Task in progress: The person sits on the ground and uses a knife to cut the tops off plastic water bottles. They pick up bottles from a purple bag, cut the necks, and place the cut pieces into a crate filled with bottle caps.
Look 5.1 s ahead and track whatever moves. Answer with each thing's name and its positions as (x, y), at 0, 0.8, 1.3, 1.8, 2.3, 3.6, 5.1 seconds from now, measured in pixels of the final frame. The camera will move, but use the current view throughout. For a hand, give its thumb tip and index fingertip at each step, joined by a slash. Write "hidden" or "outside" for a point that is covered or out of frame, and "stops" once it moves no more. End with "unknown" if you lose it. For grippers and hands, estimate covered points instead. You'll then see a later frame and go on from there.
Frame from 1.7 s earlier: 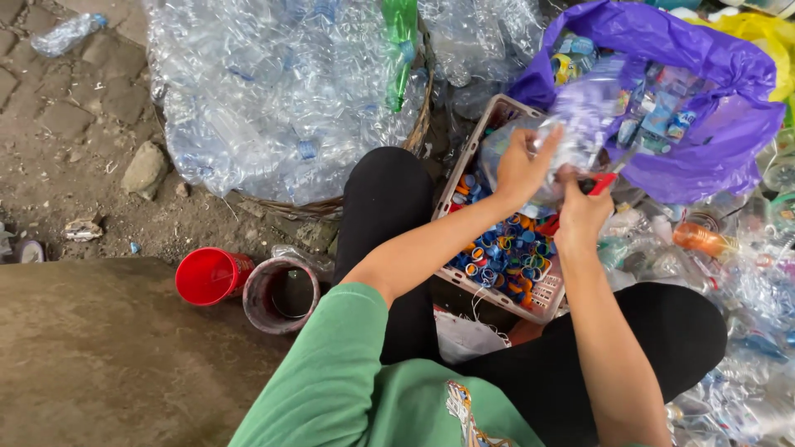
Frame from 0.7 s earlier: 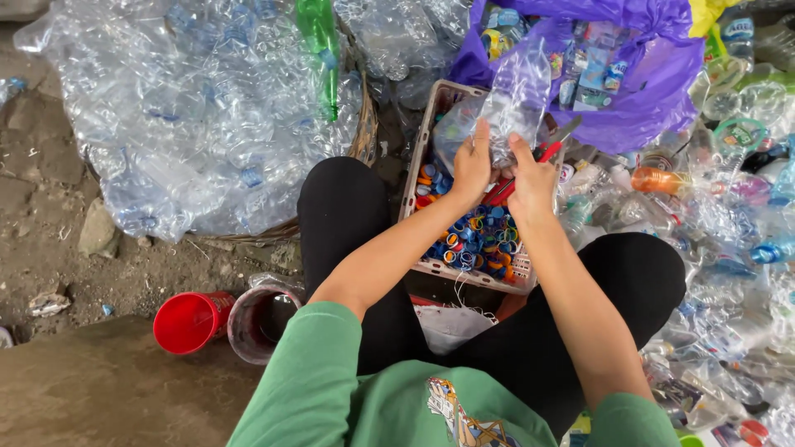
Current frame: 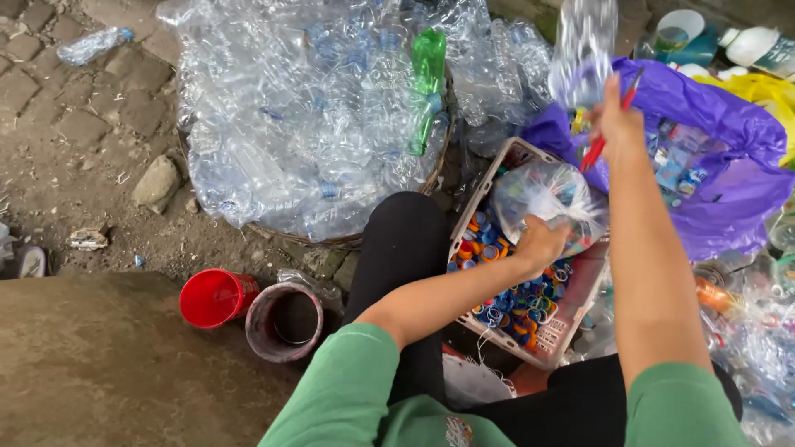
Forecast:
red-handled utility knife: (614, 118) outside outside outside outside (652, 267) hidden
clear Aqua water bottle: hidden hidden (610, 428) (610, 428) (676, 393) (617, 207) (631, 238)
blue Aqua bottle label: hidden hidden (620, 442) (620, 442) (693, 406) (638, 187) (665, 217)
left hand: (566, 224)/(540, 228) (567, 228)/(554, 228) (520, 237)/(502, 228) (502, 239)/(485, 231) (543, 254)/(524, 245) (631, 207)/(604, 197) (644, 206)/(624, 232)
right hand: (616, 75)/(594, 109) outside/(767, 424) outside outside (693, 417)/(705, 436) (640, 271)/(661, 249) outside

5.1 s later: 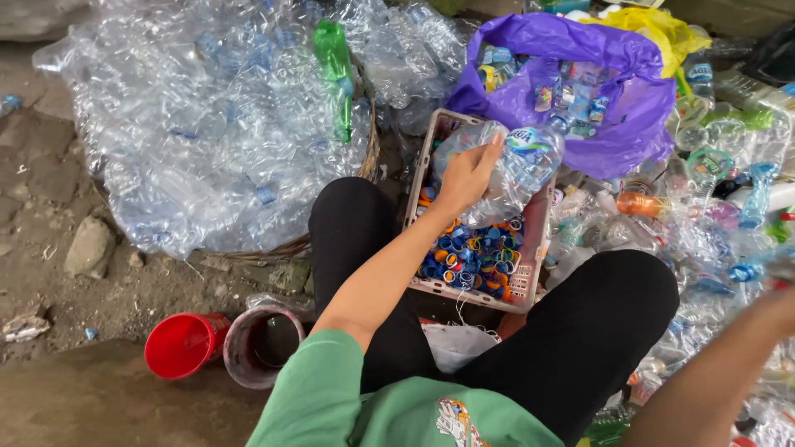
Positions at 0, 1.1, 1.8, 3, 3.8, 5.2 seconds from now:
red-handled utility knife: hidden (606, 151) (629, 133) (627, 131) (526, 190) (513, 184)
clear Aqua water bottle: (512, 174) (527, 205) (499, 189) (489, 182) (471, 205) (476, 182)
blue Aqua bottle label: (528, 147) (561, 152) hidden (609, 109) hidden hidden
left hand: (501, 141)/(502, 170) (518, 171)/(521, 191) (483, 154)/(484, 187) (497, 169)/(483, 165) (484, 155)/(485, 184) (470, 150)/(468, 169)
right hand: outside (580, 146)/(585, 158) (610, 114)/(620, 111) (621, 111)/(631, 112) (512, 175)/(516, 183) (502, 187)/(519, 183)

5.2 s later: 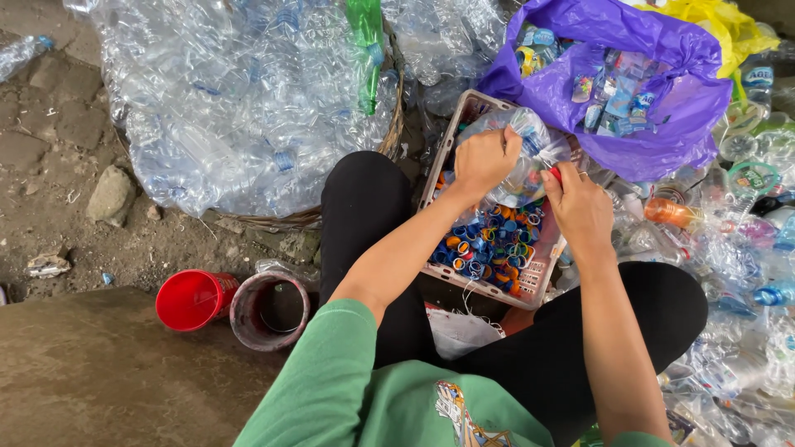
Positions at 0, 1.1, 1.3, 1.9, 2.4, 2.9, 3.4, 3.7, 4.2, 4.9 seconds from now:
red-handled utility knife: (553, 174) (570, 163) (584, 160) (571, 169) (565, 161) (555, 163) (565, 165) (565, 163) (576, 176) (573, 175)
clear Aqua water bottle: (512, 168) (492, 190) (491, 189) (495, 201) (496, 194) (493, 189) (496, 197) (497, 191) (488, 194) (482, 201)
left hand: (513, 132)/(505, 153) (511, 129)/(512, 148) (509, 124)/(515, 142) (523, 139)/(524, 159) (517, 133)/(521, 151) (517, 134)/(519, 153) (521, 131)/(523, 149) (514, 131)/(513, 152) (529, 147)/(518, 165) (532, 172)/(509, 187)
right hand: (541, 175)/(559, 173) (563, 163)/(581, 165) (570, 155)/(582, 161) (549, 158)/(548, 158) (572, 156)/(561, 131) (548, 165)/(549, 131) (558, 167)/(554, 134) (558, 162)/(556, 137) (535, 179)/(549, 146) (547, 173)/(548, 169)

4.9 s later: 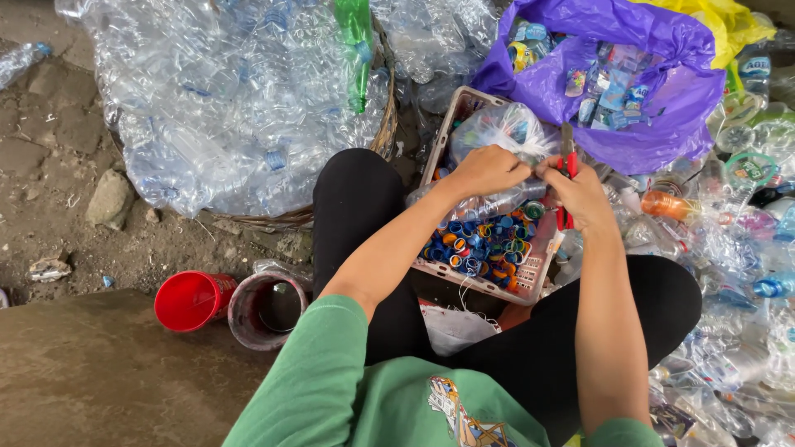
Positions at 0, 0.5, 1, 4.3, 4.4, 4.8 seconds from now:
red-handled utility knife: (568, 171) (562, 175) (572, 170) hidden hidden (685, 438)
clear Aqua water bottle: (478, 199) (500, 190) (514, 192) (427, 33) (441, 39) hidden
left hand: (527, 169)/(505, 185) (515, 127)/(510, 151) (525, 128)/(523, 156) (444, 47)/(437, 58) (460, 60)/(458, 71) (505, 94)/(494, 95)

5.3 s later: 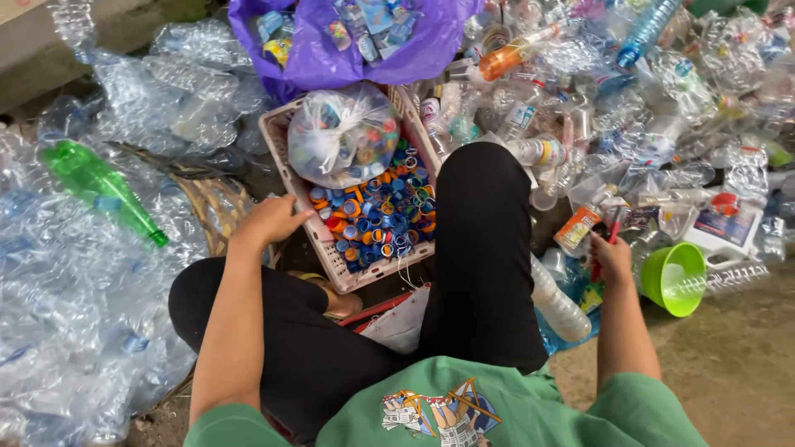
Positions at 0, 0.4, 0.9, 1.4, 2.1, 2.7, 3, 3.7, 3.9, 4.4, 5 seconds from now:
red-handled utility knife: (609, 240) (607, 258) (624, 206) (623, 141) (633, 144) (677, 150) (660, 152) (641, 47) outside (366, 114) (316, 113)
crumpled clear bottle with blue neck: hidden hidden hidden hidden hidden hidden (652, 141) (587, 36) (459, 11) (303, 96) (296, 85)
left hand: (309, 215)/(293, 207) (309, 217)/(295, 207) (305, 214)/(292, 206) (300, 213)/(285, 211) (300, 207)/(285, 204) (294, 207)/(279, 207) (286, 212)/(271, 209) (343, 162)/(334, 154) (377, 137)/(372, 126) (275, 86)/(247, 70) (269, 70)/(245, 59)
right hand: (595, 232)/(599, 237) (585, 258)/(596, 262) (604, 208)/(610, 208) (621, 146)/(625, 137) (633, 142)/(638, 145) (679, 158)/(679, 152) (651, 158)/(652, 156) (621, 47)/(626, 31) (495, 7)/outside (345, 125)/(350, 112) (318, 131)/(317, 106)

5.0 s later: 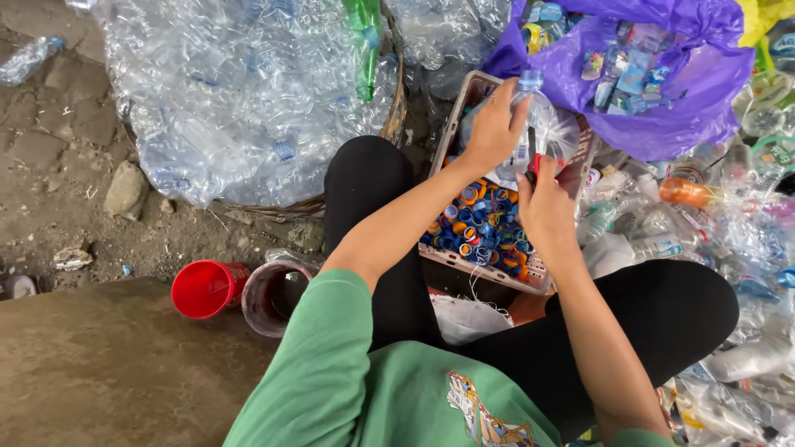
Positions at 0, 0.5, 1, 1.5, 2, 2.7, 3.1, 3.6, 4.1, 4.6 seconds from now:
red-handled utility knife: (534, 165) (522, 188) (555, 166) (590, 151) (576, 176) (646, 139) (698, 124) (553, 155) (555, 154) (568, 151)
crumpled clear bottle with blue neck: (528, 127) (511, 108) (511, 98) (533, 126) (514, 100) (505, 107) (514, 126) (512, 146) (512, 149) (509, 160)
left hand: (528, 104)/(518, 81) (510, 79)/(499, 57) (493, 65)/(478, 50) (536, 105)/(524, 82) (479, 68)/(469, 66) (488, 70)/(472, 60) (512, 98)/(506, 81) (521, 93)/(519, 128) (529, 103)/(523, 135) (534, 117)/(525, 143)
right hand: (521, 178)/(540, 161) (513, 202)/(531, 185) (533, 180)/(560, 191) (544, 163)/(569, 151) (552, 168)/(554, 169) (663, 119)/(652, 129) (708, 95)/(698, 103) (537, 157)/(554, 142) (537, 158)/(560, 141) (550, 150)/(577, 144)

